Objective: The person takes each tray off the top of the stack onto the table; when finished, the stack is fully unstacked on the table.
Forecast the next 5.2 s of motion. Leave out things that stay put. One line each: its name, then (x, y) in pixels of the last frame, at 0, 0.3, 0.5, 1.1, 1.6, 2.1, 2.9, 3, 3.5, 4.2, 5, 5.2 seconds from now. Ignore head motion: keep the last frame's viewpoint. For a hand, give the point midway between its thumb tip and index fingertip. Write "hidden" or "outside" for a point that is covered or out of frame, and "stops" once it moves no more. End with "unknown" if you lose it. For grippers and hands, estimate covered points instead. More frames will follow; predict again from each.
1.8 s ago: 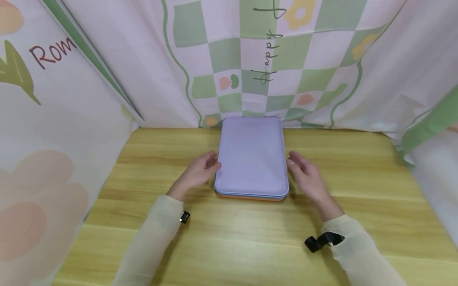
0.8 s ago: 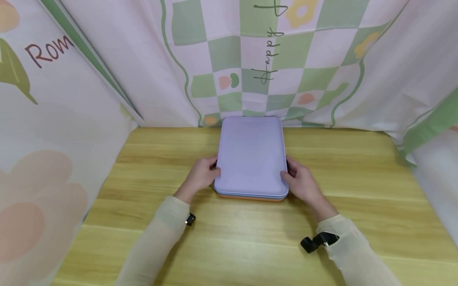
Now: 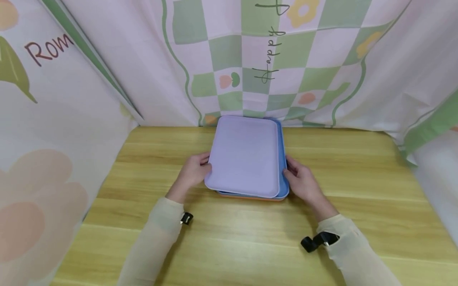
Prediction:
purple tray: (244, 155) (238, 156) (235, 157) (225, 156) (215, 154) (199, 151) (178, 151) (175, 152) (170, 153) (165, 156) stops
left hand: (221, 158) (215, 160) (210, 159) (198, 155) (188, 155) (173, 156) (153, 160) (151, 160) (145, 161) stops

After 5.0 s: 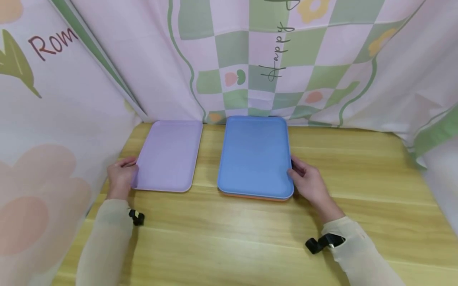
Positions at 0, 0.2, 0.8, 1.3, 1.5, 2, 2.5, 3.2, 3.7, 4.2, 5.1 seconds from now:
blue tray: (255, 156) (255, 156) (255, 156) (255, 156) (255, 156) (255, 156) (255, 156) (255, 155) (245, 155) (237, 155) (225, 154)
orange tray: (255, 158) (255, 158) (255, 158) (255, 158) (255, 158) (255, 158) (255, 158) (255, 158) (245, 158) (237, 157) (225, 156)
left hand: (146, 162) (147, 162) (156, 150) (188, 148) (198, 150) (220, 155) (231, 157) (231, 160) (221, 160) (213, 160) (201, 158)
right hand: (298, 162) (299, 162) (298, 162) (299, 162) (299, 162) (298, 162) (298, 162) (298, 162) (287, 160) (279, 159) (266, 159)

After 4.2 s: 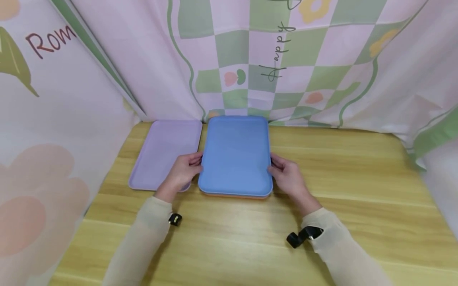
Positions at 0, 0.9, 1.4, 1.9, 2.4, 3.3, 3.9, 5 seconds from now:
blue tray: (237, 155) (225, 154) (224, 154) (224, 154) (225, 153) (225, 153) (229, 155) (246, 155)
orange tray: (237, 157) (225, 156) stops
left hand: (212, 159) (200, 158) stops
right hand: (278, 160) (265, 159) unknown

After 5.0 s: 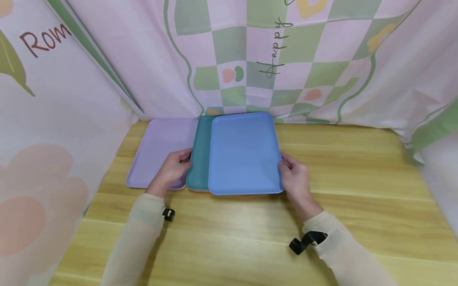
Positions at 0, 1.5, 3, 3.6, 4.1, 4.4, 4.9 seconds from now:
blue tray: (245, 153) (286, 154) (293, 158) stops
right hand: (289, 156) (335, 159) (340, 162) stops

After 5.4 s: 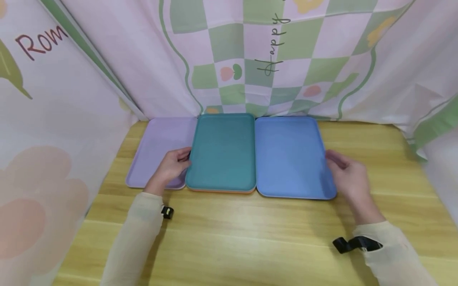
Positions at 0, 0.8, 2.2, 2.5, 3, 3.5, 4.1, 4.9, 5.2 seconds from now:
teal tray: (223, 151) (223, 151) (223, 151) (223, 151) (225, 150) (228, 152) (240, 155) (265, 155) (277, 154)
right hand: (335, 154) (295, 151) (264, 157) (264, 157) (266, 154) (271, 155) (285, 153) (313, 155) (327, 155)

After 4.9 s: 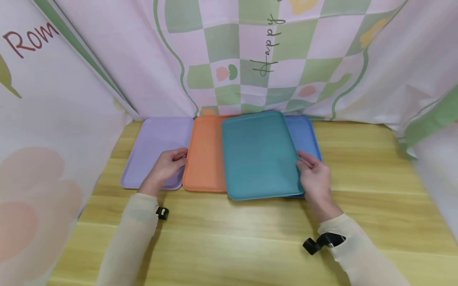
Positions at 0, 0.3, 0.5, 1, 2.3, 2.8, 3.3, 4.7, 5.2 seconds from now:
teal tray: (260, 155) (273, 154) (280, 153) (299, 155) (340, 157) (354, 158) (361, 157) stops
right hand: (308, 154) (321, 155) (328, 156) (349, 158) (397, 163) (412, 165) (418, 162) (424, 157) (420, 161)

